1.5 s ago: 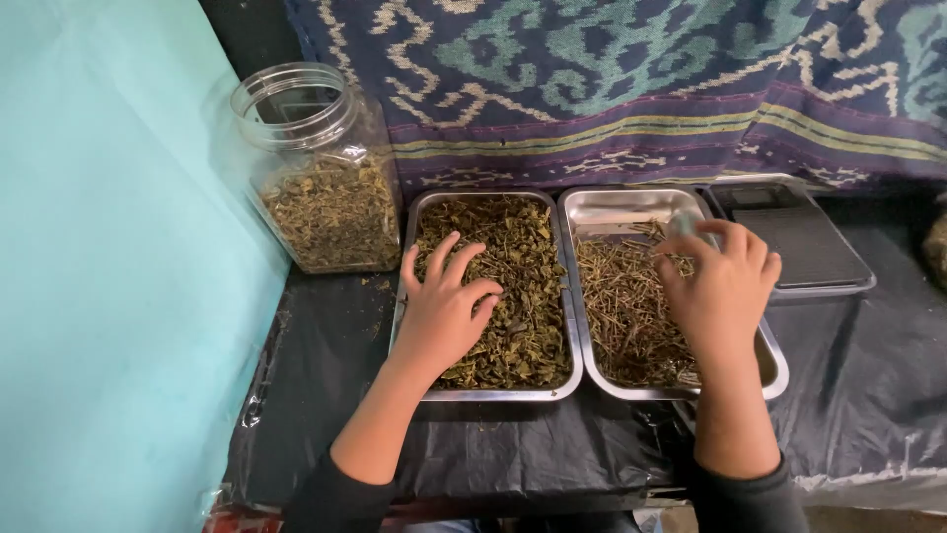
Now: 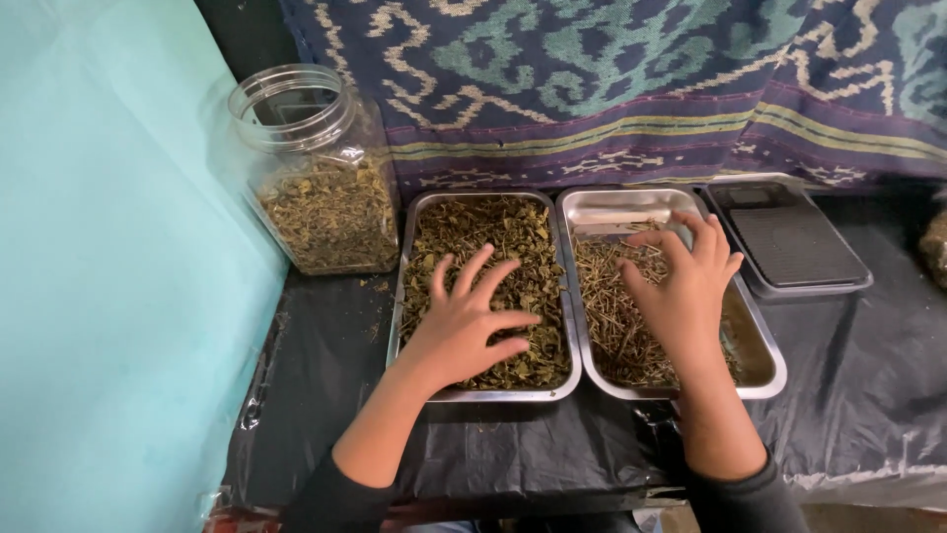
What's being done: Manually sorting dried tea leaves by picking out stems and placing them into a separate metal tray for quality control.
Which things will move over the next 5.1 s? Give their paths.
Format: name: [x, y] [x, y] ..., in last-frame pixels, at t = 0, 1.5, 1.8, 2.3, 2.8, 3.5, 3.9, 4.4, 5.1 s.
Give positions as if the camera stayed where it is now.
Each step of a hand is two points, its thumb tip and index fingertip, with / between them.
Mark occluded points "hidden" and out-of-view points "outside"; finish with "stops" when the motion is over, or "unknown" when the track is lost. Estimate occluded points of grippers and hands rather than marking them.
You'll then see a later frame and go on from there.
thin dried tea stem: hidden [519, 334] [525, 332] [524, 342] [586, 283] hidden hidden hidden hidden
left hand: [528, 343]/[528, 327] [516, 337]/[511, 335] [526, 337]/[516, 335] [532, 344]/[522, 342] [513, 335]/[517, 331] [492, 296]/[501, 294] [503, 317]/[514, 314] [498, 313]/[504, 311] [524, 328]/[519, 326]
right hand: [622, 266]/[631, 245] [573, 292]/[571, 280] [528, 339]/[530, 323] [523, 348]/[524, 331] [592, 280]/[599, 277] [594, 286]/[593, 255] [592, 283]/[591, 260] [589, 283]/[589, 257] [535, 326]/[536, 317]

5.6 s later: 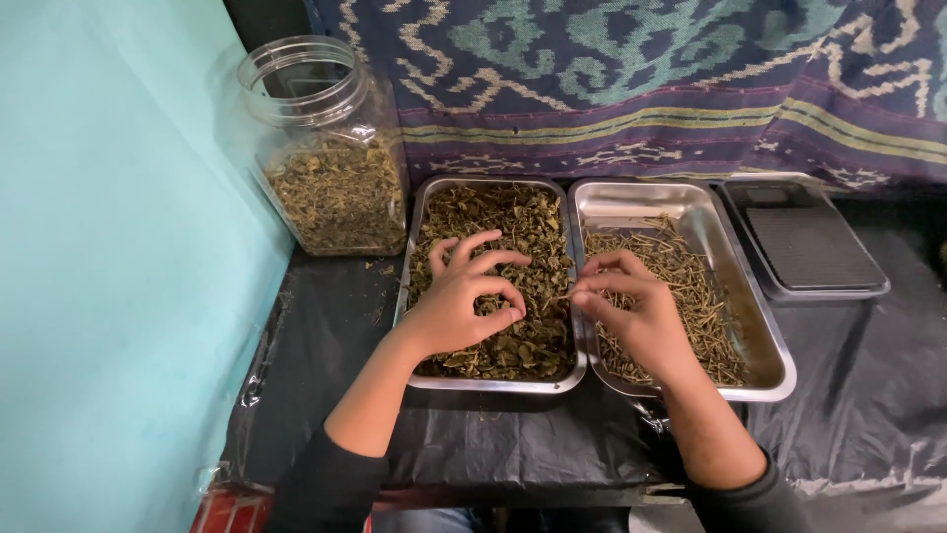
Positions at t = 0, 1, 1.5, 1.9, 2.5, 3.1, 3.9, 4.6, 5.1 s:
left hand: [522, 314]/[519, 317] [504, 289]/[494, 291] [489, 334]/[498, 330] [504, 280]/[505, 276] [495, 347]/[508, 334] [479, 290]/[487, 290] [425, 261]/[447, 219] [437, 256]/[471, 227] [464, 313]/[459, 316]
right hand: [572, 305]/[572, 299] [650, 250]/[672, 234] [639, 254]/[659, 235] [637, 255]/[654, 237] [631, 256]/[643, 239] [632, 257]/[645, 239] [632, 259]/[643, 240] [630, 258]/[642, 239] [624, 260]/[637, 242]

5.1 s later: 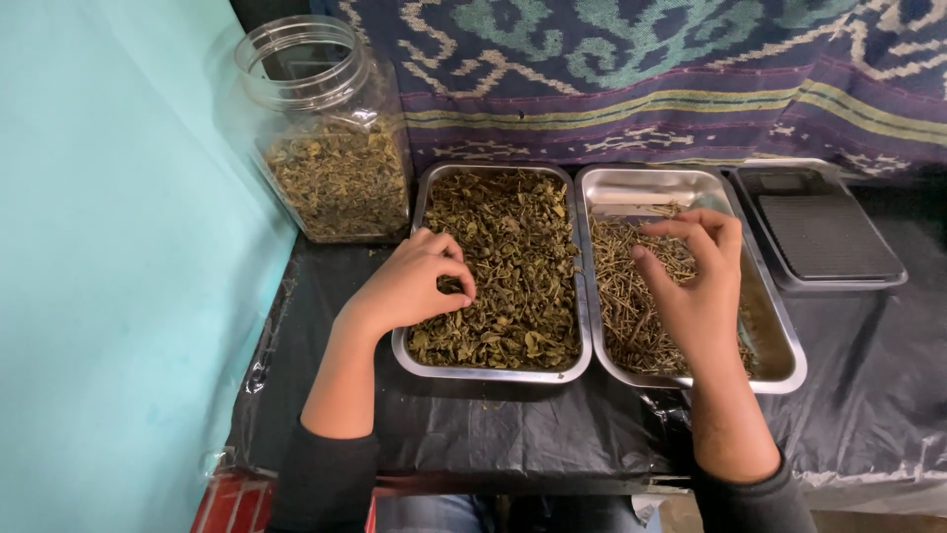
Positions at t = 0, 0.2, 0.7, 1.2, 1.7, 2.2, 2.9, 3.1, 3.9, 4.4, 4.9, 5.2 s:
thin dried tea stem: [472, 301] [502, 288] [532, 310] hidden hidden hidden hidden hidden hidden hidden hidden hidden
thin dried tea stem: hidden hidden hidden [477, 268] [489, 266] [532, 293] hidden hidden hidden hidden hidden hidden
thin dried tea stem: hidden hidden hidden hidden hidden hidden [414, 271] [418, 271] [527, 295] [581, 297] [560, 291] [560, 290]
left hand: [469, 299]/[463, 303] [497, 287]/[494, 289] [535, 311]/[530, 291] [467, 272]/[472, 265] [481, 262]/[473, 268] [520, 285]/[511, 293] [402, 277]/[414, 266] [413, 273]/[414, 274] [529, 296]/[520, 291] [483, 246]/[488, 234] [411, 266]/[419, 264] [479, 268]/[477, 268]
right hand: [634, 246]/[649, 227] [615, 260]/[624, 240] [538, 314]/[541, 309] [650, 250]/[684, 241] [624, 249]/[647, 241] [539, 310]/[552, 300] [638, 251]/[667, 233] [641, 248]/[661, 231] [533, 326]/[534, 289] [577, 311]/[585, 303] [562, 304]/[558, 287] [560, 305]/[560, 283]

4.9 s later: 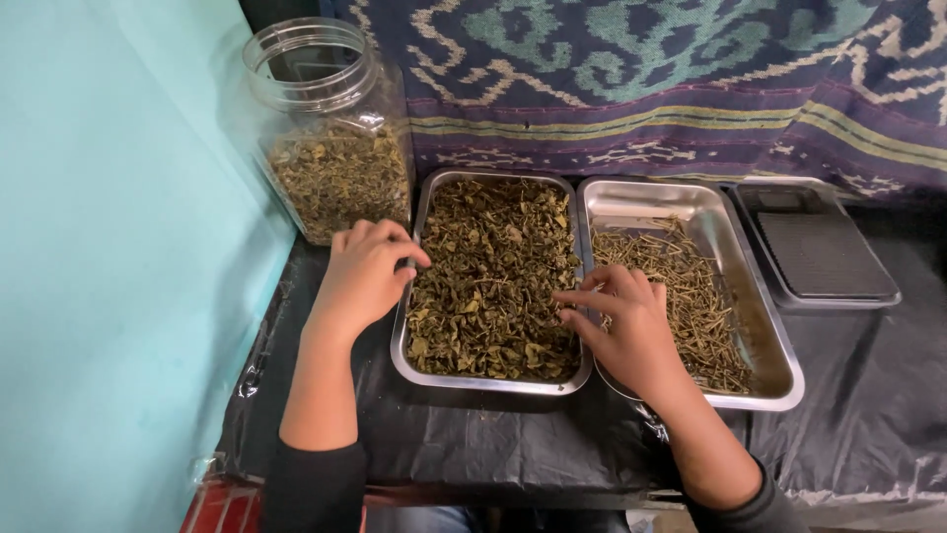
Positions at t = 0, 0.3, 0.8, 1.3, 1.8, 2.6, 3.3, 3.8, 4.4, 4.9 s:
thin dried tea stem: [558, 302] [558, 301] [566, 298] [540, 312] [671, 264] hidden hidden hidden hidden hidden
thin dried tea stem: [490, 280] [495, 283] [496, 285] [535, 311] [671, 264] hidden hidden hidden hidden hidden
thin dried tea stem: hidden hidden hidden hidden hidden hidden [515, 340] [541, 315] [527, 333] [546, 315]
left hand: [411, 273]/[419, 271] [479, 277]/[477, 277] [482, 280]/[478, 283] [529, 311]/[519, 310] [484, 279]/[494, 279] [522, 310]/[505, 305] [504, 342]/[506, 341] [535, 312]/[528, 313] [505, 336]/[499, 333] [499, 344]/[507, 346]
right hand: [561, 314]/[557, 298] [558, 316]/[559, 293] [567, 311]/[565, 290] [541, 321]/[545, 304] [672, 262]/[683, 268] [550, 317]/[559, 290] [651, 263]/[660, 246] [547, 322]/[551, 301] [536, 349]/[541, 329] [550, 319]/[551, 312]

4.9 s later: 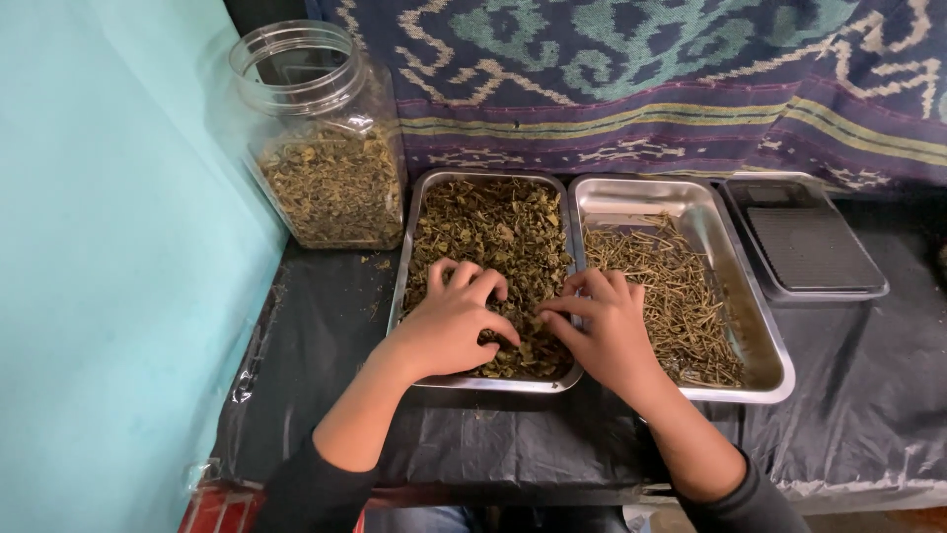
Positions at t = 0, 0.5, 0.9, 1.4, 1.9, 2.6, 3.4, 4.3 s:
thin dried tea stem: [539, 314] [561, 304] [526, 332] [561, 311] hidden hidden hidden hidden
left hand: [492, 344]/[500, 345] [507, 350]/[494, 349] [530, 335]/[503, 330] [512, 302]/[510, 298] [460, 283]/[471, 283] [466, 279]/[473, 282] [495, 274]/[496, 260] [487, 275]/[479, 280]
right hand: [543, 318]/[544, 311] [566, 308]/[563, 308] [522, 341]/[526, 324] [557, 313]/[564, 308] [650, 263]/[692, 239] [645, 266]/[679, 235] [573, 292]/[581, 291] [610, 274]/[621, 242]

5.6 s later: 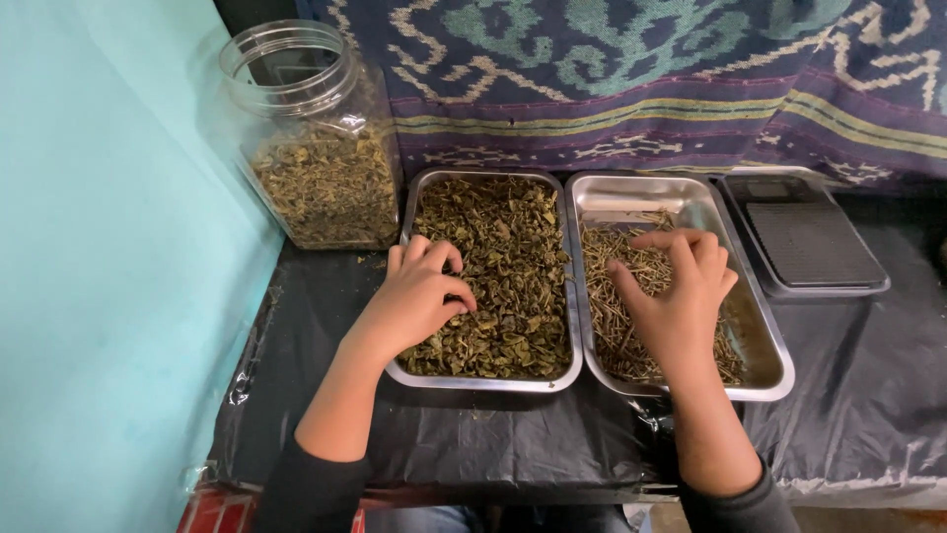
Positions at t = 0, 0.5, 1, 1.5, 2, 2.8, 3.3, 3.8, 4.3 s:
thin dried tea stem: hidden [484, 307] [512, 319] hidden hidden hidden hidden hidden hidden
thin dried tea stem: hidden hidden hidden [467, 344] [529, 316] hidden hidden hidden hidden
left hand: [463, 305]/[457, 314] [477, 310]/[469, 309] [508, 321]/[493, 321] [469, 349]/[453, 345] [528, 321]/[519, 321] [480, 267]/[485, 234] [489, 305]/[508, 291] [475, 290]/[498, 321] [473, 281]/[492, 298]
right hand: [611, 264]/[634, 246] [536, 310]/[537, 286] [518, 327]/[525, 312] [609, 264]/[628, 252] [520, 333]/[527, 311] [628, 265]/[648, 229] [608, 273]/[616, 248] [568, 300]/[563, 283] [559, 298]/[555, 291]

